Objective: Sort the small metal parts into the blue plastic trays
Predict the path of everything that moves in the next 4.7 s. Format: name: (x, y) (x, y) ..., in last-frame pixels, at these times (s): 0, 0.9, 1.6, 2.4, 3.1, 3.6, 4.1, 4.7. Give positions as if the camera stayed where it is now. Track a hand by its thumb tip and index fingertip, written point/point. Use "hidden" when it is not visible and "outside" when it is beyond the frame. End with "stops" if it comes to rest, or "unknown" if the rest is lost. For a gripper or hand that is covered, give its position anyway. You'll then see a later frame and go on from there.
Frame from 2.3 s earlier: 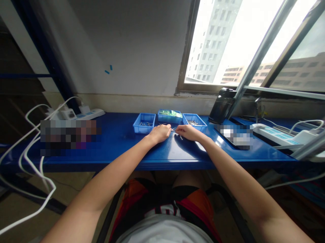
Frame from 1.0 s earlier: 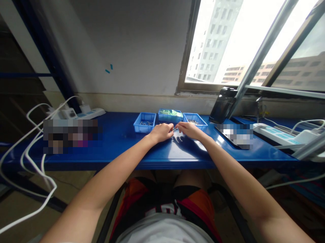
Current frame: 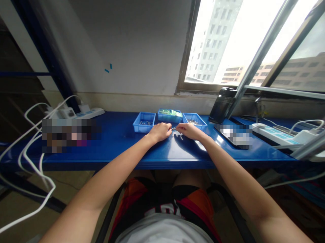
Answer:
left hand: (171, 130)/(170, 131) (171, 128)/(169, 131) (169, 131)/(169, 131) (173, 134)/(170, 133) (172, 134)/(168, 137) (172, 135)/(168, 138) (169, 133)/(165, 132) (171, 134)/(168, 131)

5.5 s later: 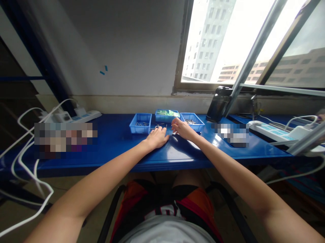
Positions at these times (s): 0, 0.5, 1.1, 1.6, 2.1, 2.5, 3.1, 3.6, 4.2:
right hand: (173, 125)/(171, 125) (172, 126)/(171, 127) (172, 131)/(172, 131) (171, 133)/(170, 132) stops

